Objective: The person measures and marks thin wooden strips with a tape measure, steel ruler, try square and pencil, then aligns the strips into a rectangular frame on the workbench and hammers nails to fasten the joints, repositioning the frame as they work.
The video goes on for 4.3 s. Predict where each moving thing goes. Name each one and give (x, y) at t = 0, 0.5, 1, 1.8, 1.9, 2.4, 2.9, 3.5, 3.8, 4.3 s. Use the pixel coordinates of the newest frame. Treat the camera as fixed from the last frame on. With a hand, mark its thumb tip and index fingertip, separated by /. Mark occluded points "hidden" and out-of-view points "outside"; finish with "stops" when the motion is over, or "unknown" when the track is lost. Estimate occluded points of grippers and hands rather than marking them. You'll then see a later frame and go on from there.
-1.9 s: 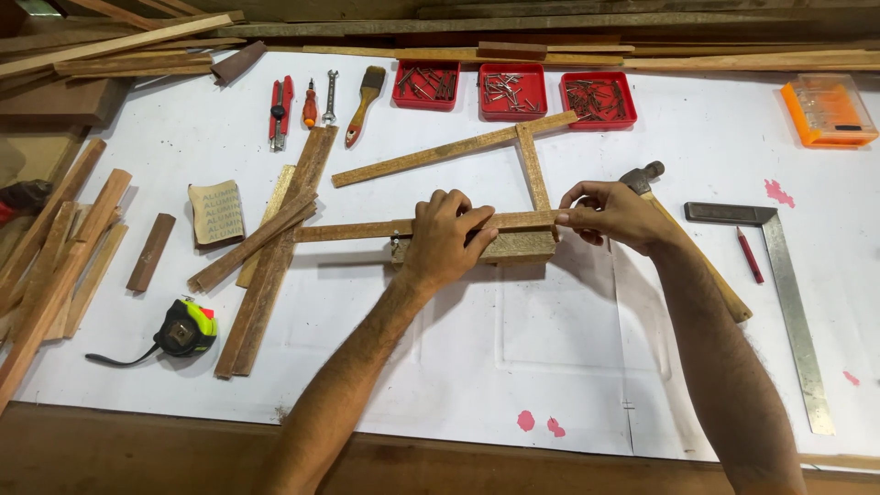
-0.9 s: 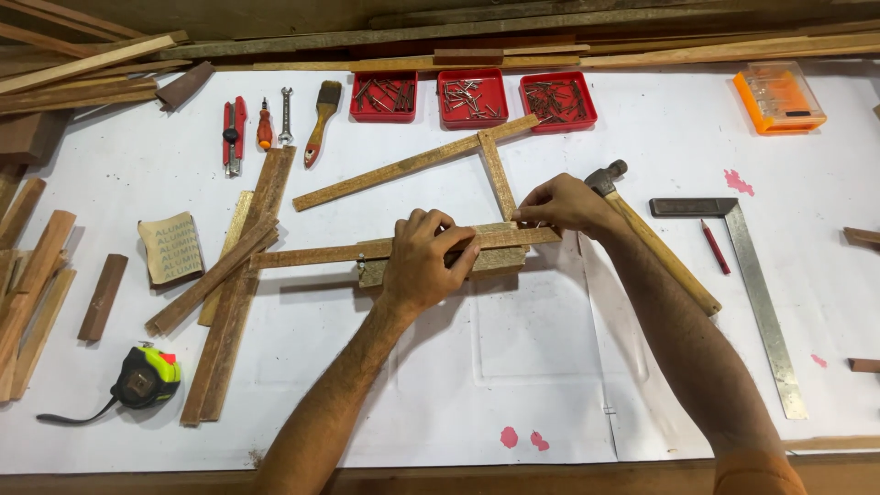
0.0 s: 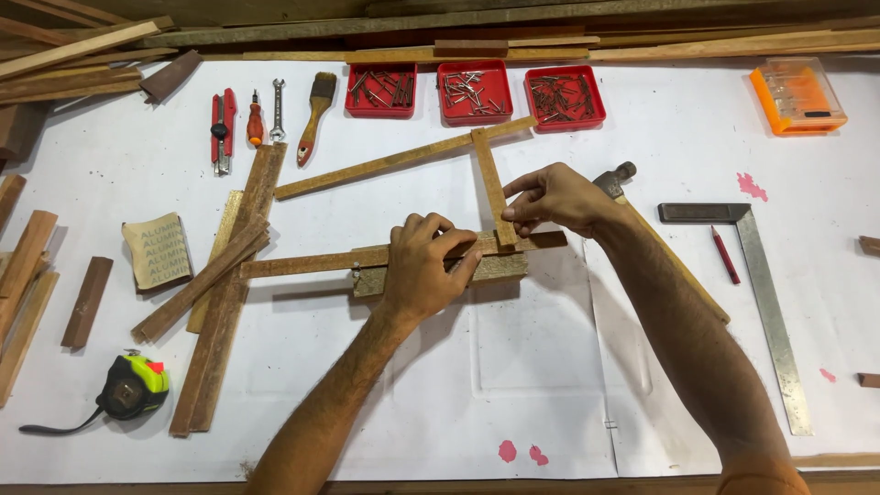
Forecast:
left hand: (480, 257)/(471, 243) (490, 260)/(477, 241) (492, 260)/(486, 244) (490, 262)/(484, 249) (488, 262)/(483, 249) (482, 266)/(486, 249) (482, 265)/(483, 227) (489, 267)/(487, 238) stops
right hand: (509, 215)/(507, 196) (498, 217)/(500, 209) (496, 219)/(497, 210) (507, 262)/(501, 243) (507, 259)/(503, 243) stops

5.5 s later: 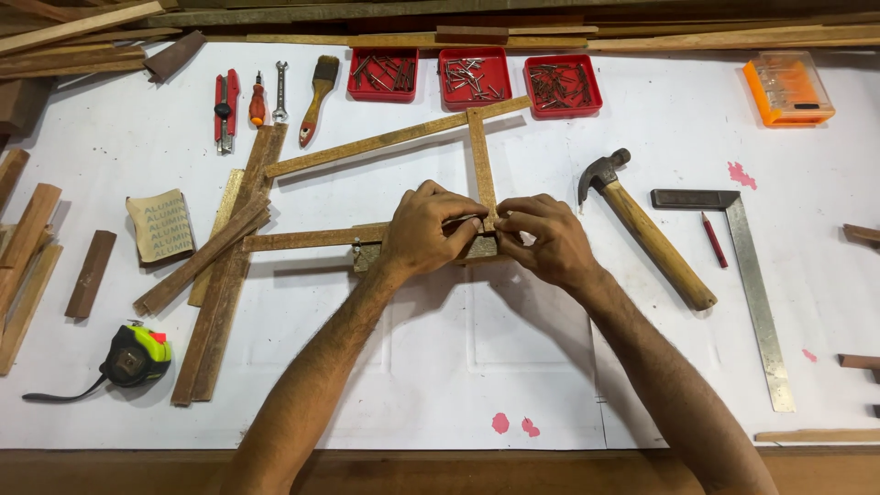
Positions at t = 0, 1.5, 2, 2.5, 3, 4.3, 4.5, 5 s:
T-shaped frame of joined wooden strips: (418, 131) (431, 136) (437, 128) stops
small metal nail: hidden hidden hidden hidden hidden (556, 99) (528, 162) (492, 207)
left hand: (477, 228)/(482, 213) (495, 231)/(487, 220) (504, 218)/(499, 199) (534, 118)/(531, 112) (547, 90)/(543, 82) (549, 121)/(550, 104) (527, 167)/(526, 157) (485, 219)/(485, 211)
right hand: (497, 238)/(499, 226) (505, 236)/(511, 231) (525, 209)/(520, 195) (572, 105)/(568, 100) (555, 87)/(565, 86) (568, 97)/(560, 103) (532, 174)/(525, 170) (500, 204)/(496, 195)

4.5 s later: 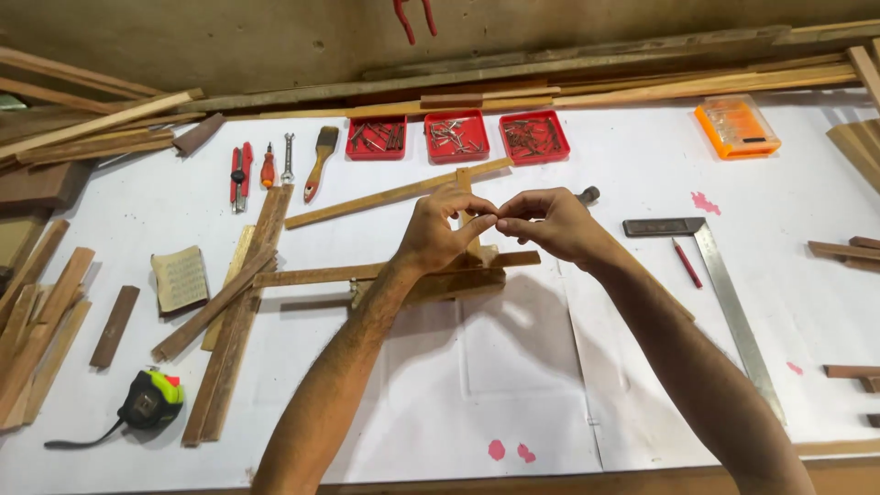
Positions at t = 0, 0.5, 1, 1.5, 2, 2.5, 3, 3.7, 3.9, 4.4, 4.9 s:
claw hammer with wooden handle: (590, 197) (590, 197) (590, 197) (590, 197) (590, 197) (632, 266) (646, 266) (554, 268) (539, 267) (527, 261) (529, 251)
small metal nail: (496, 216) (471, 258) (468, 263) (469, 261) (482, 257) (538, 236) (521, 238) (480, 259) stops
left hand: (495, 220)/(493, 211) (465, 269)/(465, 262) (462, 267)/(467, 258) (467, 268)/(471, 258) (479, 266)/(475, 259) (534, 244)/(530, 242) (518, 243)/(517, 238) (479, 266)/(475, 261) (478, 269)/(474, 262) (478, 273)/(473, 266) (479, 275)/(472, 270)
right hand: (501, 226)/(496, 224) (477, 255)/(473, 247) (478, 262)/(472, 253) (477, 270)/(471, 255) (489, 263)/(482, 252) (589, 252)/(600, 230) (596, 229)/(589, 223) (528, 270)/(526, 251) (523, 270)/(518, 247) (514, 264)/(513, 247) (517, 257)/(513, 242)

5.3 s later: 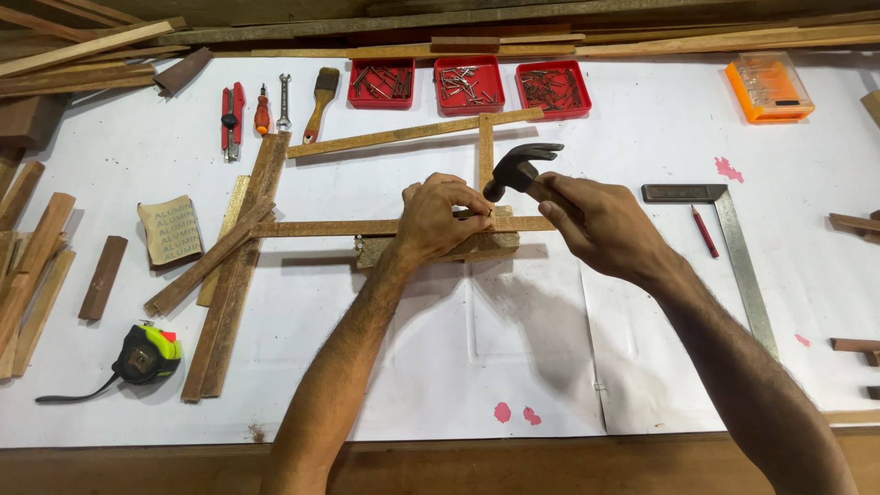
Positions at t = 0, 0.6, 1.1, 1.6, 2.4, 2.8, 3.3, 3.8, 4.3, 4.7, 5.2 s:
claw hammer with wooden handle: (575, 208) (583, 211) (602, 218) (603, 197) (588, 191) stops
left hand: (490, 224)/(484, 219) (488, 225)/(484, 219) (489, 222)/(484, 217) (489, 232)/(484, 217) (476, 230)/(481, 209) (477, 224)/(474, 203) (477, 229)/(478, 214) (479, 225)/(480, 217) (474, 226)/(475, 222) (477, 218)/(476, 219) (477, 217)/(466, 198)
right hand: (545, 208)/(543, 184) (548, 212)/(544, 197) (555, 205)/(556, 178) (553, 192)/(556, 166) (482, 178)/(490, 192) (481, 174)/(490, 186) (483, 173)/(489, 184) (479, 177)/(489, 188) (480, 180)/(487, 187) (480, 182)/(487, 190) (481, 180)/(488, 183)

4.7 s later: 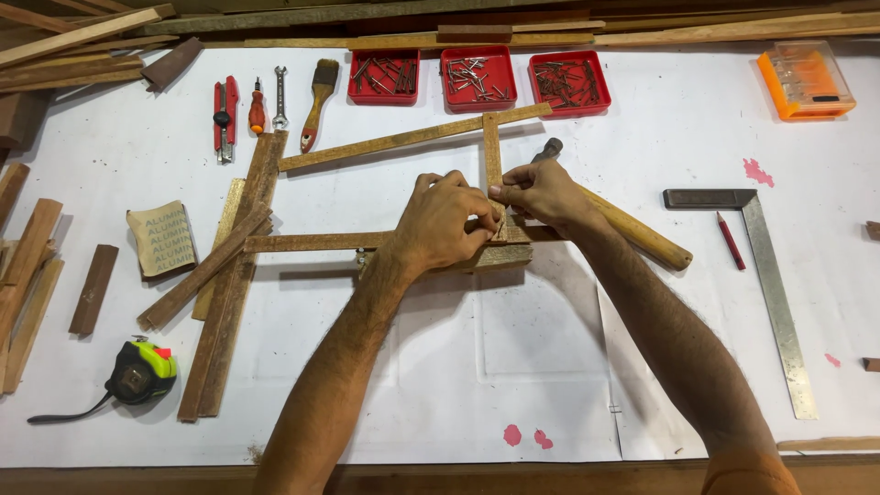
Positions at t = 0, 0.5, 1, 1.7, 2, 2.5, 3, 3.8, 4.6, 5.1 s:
claw hammer with wooden handle: (619, 220) (619, 220) (619, 220) (619, 220) (619, 220) (619, 220) (615, 214) (619, 242) (611, 249) (610, 248)
left hand: (489, 236)/(488, 235) (488, 232)/(477, 210) (496, 204)/(494, 201) (502, 195)/(496, 197) (501, 199)/(495, 199) (504, 205)/(493, 202) (504, 206)/(490, 209) (504, 205)/(491, 204) stops
right hand: (492, 192)/(499, 199) (493, 190)/(500, 191) (495, 188)/(500, 189) (500, 181)/(501, 189) (499, 182)/(503, 189) (500, 187)/(503, 193) (568, 207)/(587, 188) (578, 216)/(575, 203) (567, 230)/(565, 226) (563, 228)/(558, 219)

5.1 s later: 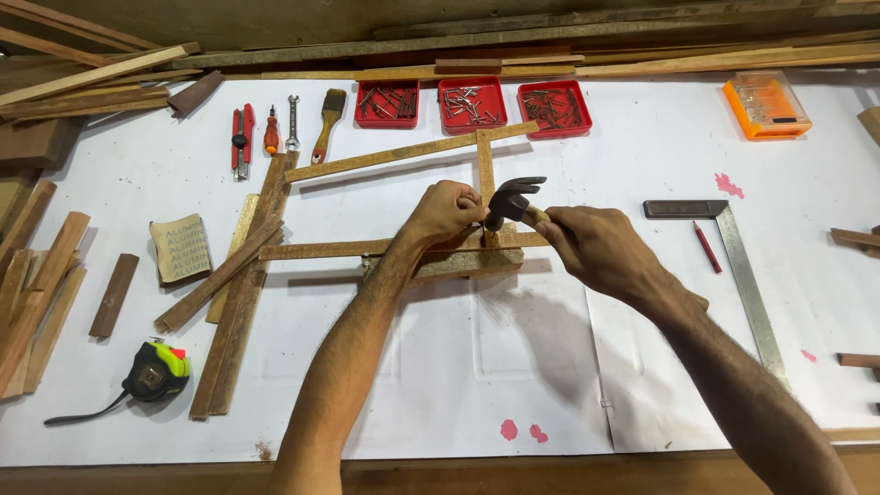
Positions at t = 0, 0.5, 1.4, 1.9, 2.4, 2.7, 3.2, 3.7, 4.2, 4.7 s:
T-shaped frame of joined wooden strips: (433, 147) (432, 148) (433, 141) (430, 140) (431, 142) (431, 144) (430, 138) (433, 122) (466, 95) (483, 98)
thin wooden strip: (386, 247) (386, 247) (386, 247) (386, 247) (378, 248) (379, 249) (378, 242) (384, 233) (419, 203) (442, 199)
claw hammer with wooden handle: (577, 239) (578, 244) (620, 223) stops
thick wooden support block: (451, 264) (451, 264) (451, 264) (451, 264) (451, 264) (451, 264) (451, 264) (453, 245) (480, 216) (488, 216)
left hand: (487, 213)/(480, 213) (489, 212)/(481, 211) (491, 208)/(481, 209) (487, 211)/(479, 211) (487, 211)/(478, 210) (488, 210)/(479, 211) (488, 206)/(480, 207) (495, 193)/(484, 195) (527, 165)/(515, 169) (547, 165)/(532, 170)
right hand: (541, 229)/(538, 224) (540, 233)/(542, 232) (579, 205)/(589, 194) (570, 208)/(582, 190) (535, 227)/(548, 207) (534, 231)/(547, 209) (551, 246)/(550, 203) (503, 258)/(509, 202) (538, 218)/(537, 183) (563, 198)/(558, 190)

